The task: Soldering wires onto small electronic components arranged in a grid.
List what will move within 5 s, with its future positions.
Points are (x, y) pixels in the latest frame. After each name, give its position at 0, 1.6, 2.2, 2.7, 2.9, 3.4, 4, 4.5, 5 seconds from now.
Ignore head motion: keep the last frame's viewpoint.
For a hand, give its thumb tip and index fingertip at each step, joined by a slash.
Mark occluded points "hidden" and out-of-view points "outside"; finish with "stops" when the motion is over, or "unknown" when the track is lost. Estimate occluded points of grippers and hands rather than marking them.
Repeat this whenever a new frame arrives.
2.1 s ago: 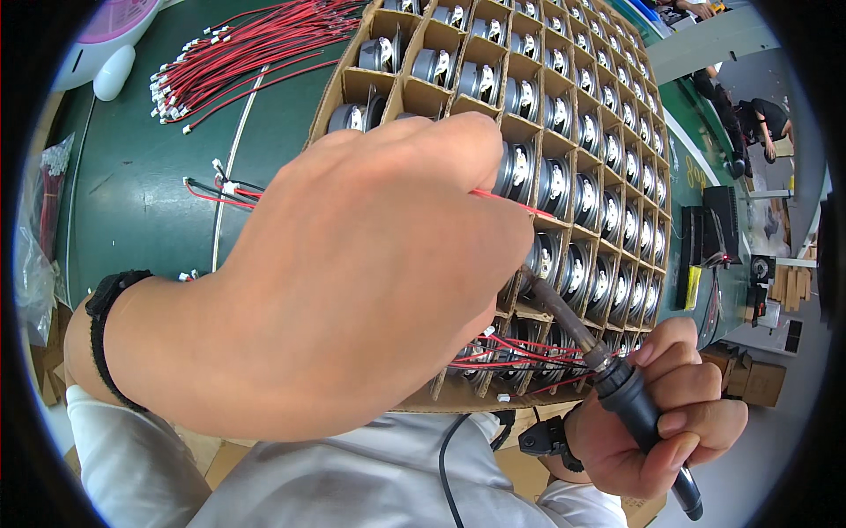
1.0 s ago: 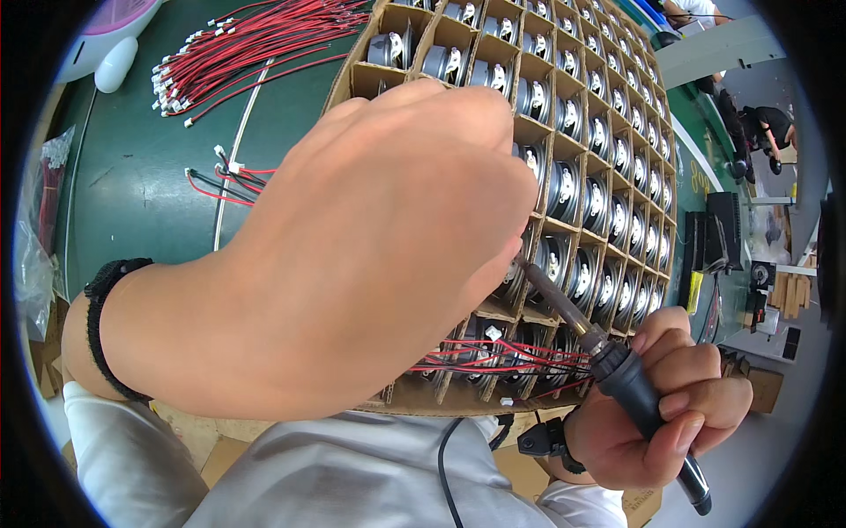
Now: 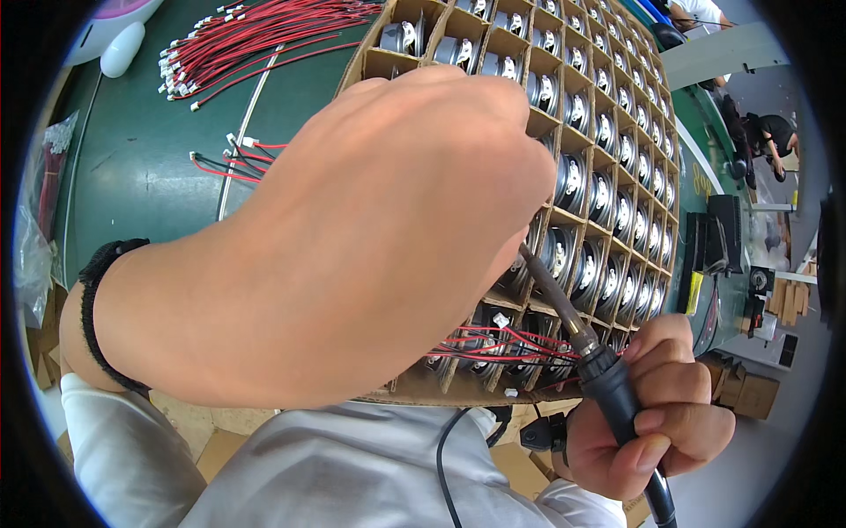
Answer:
black soldering iron: (603, 374) (618, 376) (717, 309) (719, 300) (705, 294) (692, 300) (690, 301) (708, 287) (679, 333)
red and black wire with white connector: (271, 147) hidden (274, 140) (296, 178) (380, 199) (380, 199) (380, 199) (380, 199) hidden
red and black wire with white connector: hidden hidden hidden hidden hidden hidden (276, 37) (488, 155) (549, 231)
right hand: (642, 457)/(654, 420) (667, 444)/(669, 418) (757, 366)/(738, 333) (741, 349)/(733, 302) (735, 343)/(726, 301) (722, 333)/(708, 317) (717, 332)/(706, 318) (739, 316)/(724, 304) (736, 374)/(719, 353)

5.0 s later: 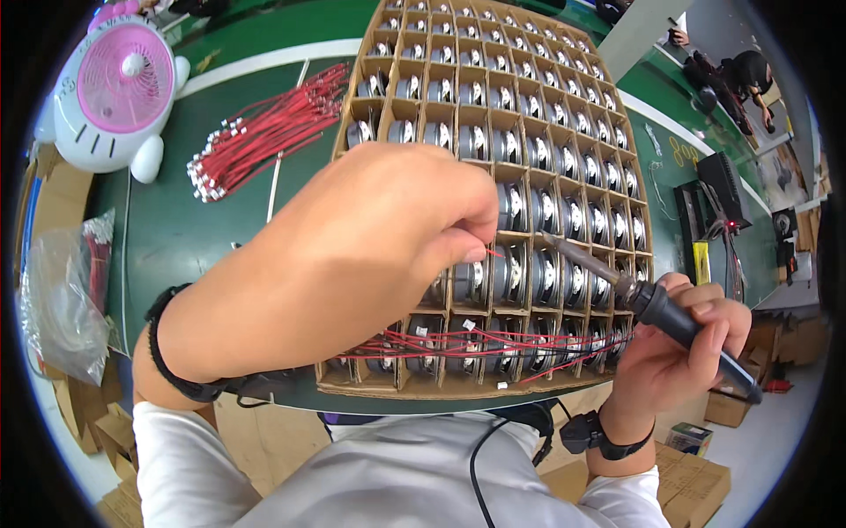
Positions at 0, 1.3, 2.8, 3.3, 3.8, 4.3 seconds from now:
black soldering iron: (653, 304) (613, 328) (623, 332) (639, 327) (644, 334) (632, 347)
red and black wire with white connector: (486, 249) (333, 204) (334, 203) (329, 209) stops
left hand: (461, 244)/(462, 230) (470, 269)/(476, 263) (468, 262)/(478, 253) (487, 257)/(493, 250) (479, 291)/(489, 280) (473, 292)/(487, 282)
right hand: (723, 324)/(704, 310) (674, 360)/(671, 343) (692, 365)/(680, 355) (705, 348)/(690, 344) (708, 346)/(696, 349) (698, 362)/(687, 362)

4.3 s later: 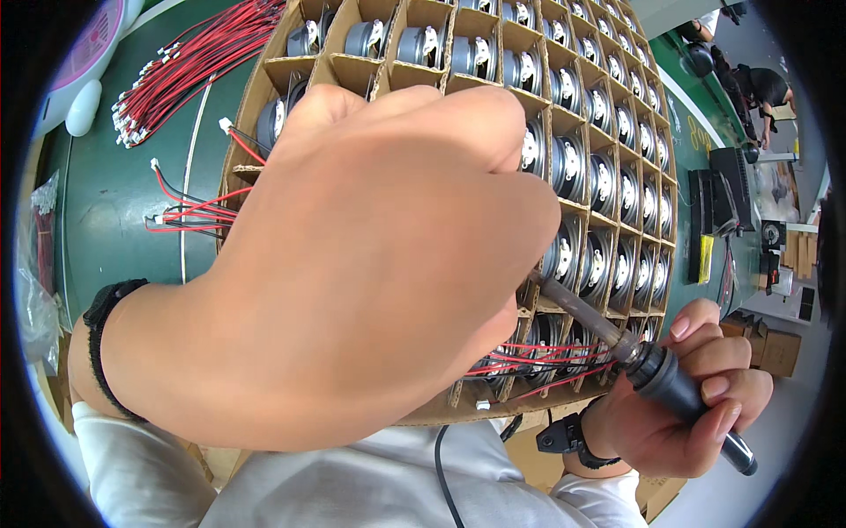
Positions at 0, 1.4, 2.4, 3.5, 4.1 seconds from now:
black soldering iron: (654, 371) (617, 403) (658, 381) (637, 361) (635, 360)
left hand: (458, 276)/(481, 267) (458, 262)/(477, 257) (469, 265)/(483, 257) (475, 244)/(478, 239) (473, 246)/(475, 242)
right hand: (729, 412)/(712, 402) (661, 492)/(665, 447) (722, 443)/(706, 416) (714, 422)/(698, 400) (710, 421)/(697, 398)

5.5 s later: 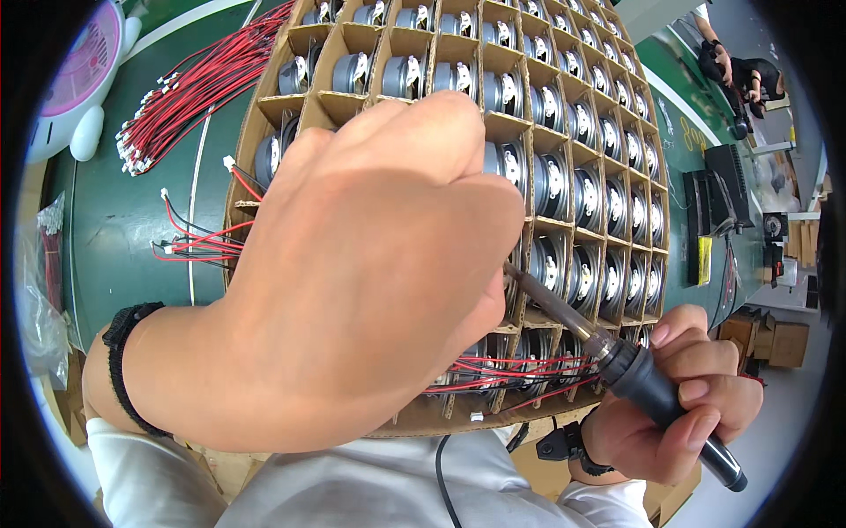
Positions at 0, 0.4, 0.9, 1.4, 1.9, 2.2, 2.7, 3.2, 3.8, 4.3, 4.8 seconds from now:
black soldering iron: (627, 368) (669, 366) (678, 358) (681, 354) (739, 291) (760, 242) (691, 296) (686, 286) (682, 282) (684, 291) (680, 275)
red and black wire with white connector: (247, 182) (248, 184) (248, 184) (246, 183) (245, 182) (335, 210) stops
left hand: (477, 264)/(489, 256) (474, 262)/(487, 253) (473, 248)/(485, 242) (448, 262)/(456, 255) (445, 257)/(448, 242) (435, 248)/(436, 227) (123, 318)/(109, 295) outside outside/(651, 520) outside/(644, 527) outside
right hand: (707, 420)/(692, 399) (738, 410)/(715, 397) (745, 406)/(723, 389) (750, 399)/(724, 389) (775, 369)/(770, 302) (767, 332)/(763, 271) (710, 308)/(698, 308) (707, 295)/(694, 294) (705, 293)/(692, 294) (706, 296)/(695, 299) (706, 283)/(694, 281)

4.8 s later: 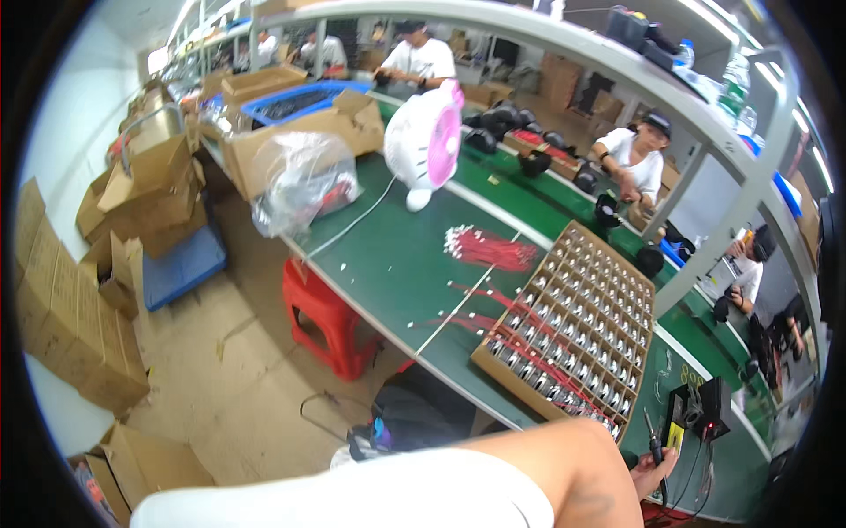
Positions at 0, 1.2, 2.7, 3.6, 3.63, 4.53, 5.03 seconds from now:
black soldering iron: (656, 449) (659, 464) (668, 435) (655, 400) (652, 400) (628, 410) (618, 408)
red and black wire with white connector: hidden (491, 213) (571, 313) (597, 323) (596, 324) (585, 356) (585, 347)
left hand: outside (486, 218)/(486, 215) (572, 319)/(588, 326) (572, 348)/(581, 338) (572, 348)/(580, 340) (558, 372)/(571, 368) (576, 369)/(588, 363)
right hand: (674, 453)/(666, 453) (677, 467)/(666, 466) (698, 449)/(680, 422) (672, 401)/(665, 391) (669, 401)/(662, 392) (645, 405)/(647, 411) (632, 402)/(640, 413)

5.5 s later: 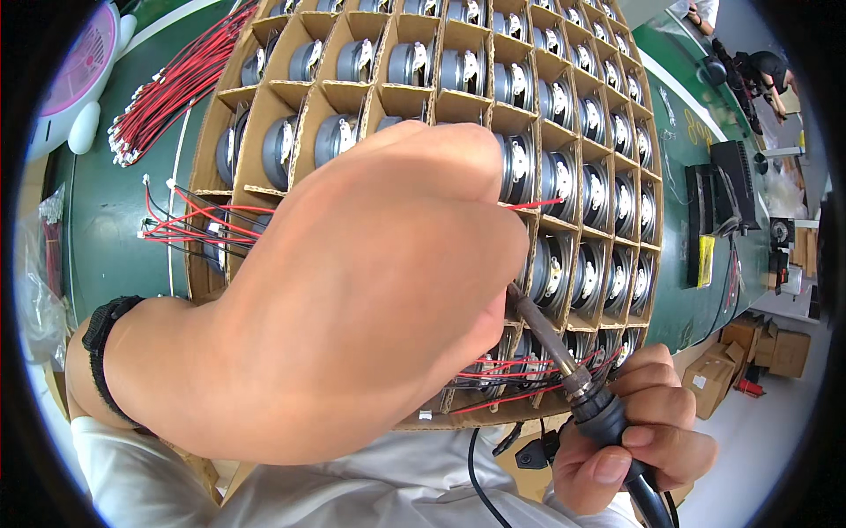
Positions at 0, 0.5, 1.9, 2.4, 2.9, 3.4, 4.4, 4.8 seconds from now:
black soldering iron: (598, 413) (594, 415) (594, 420) (620, 421) (626, 416) (645, 402) (615, 381) (611, 386)
red and black wire with white connector: (516, 206) (520, 208) (524, 203) (523, 205) (515, 208) (230, 203) (234, 220) (231, 220)
left hand: (465, 298)/(481, 301) (461, 295)/(481, 293) (452, 288)/(495, 274) (458, 285)/(483, 279) (460, 284)/(490, 273) (507, 237)/(517, 209) (481, 261)/(502, 260) (471, 272)/(492, 277)
right hand: (591, 475)/(642, 437) (583, 479)/(638, 440) (597, 465)/(635, 452) (638, 487)/(651, 447) (643, 475)/(662, 440) (676, 442)/(682, 419) (645, 435)/(672, 395) (632, 449)/(667, 404)

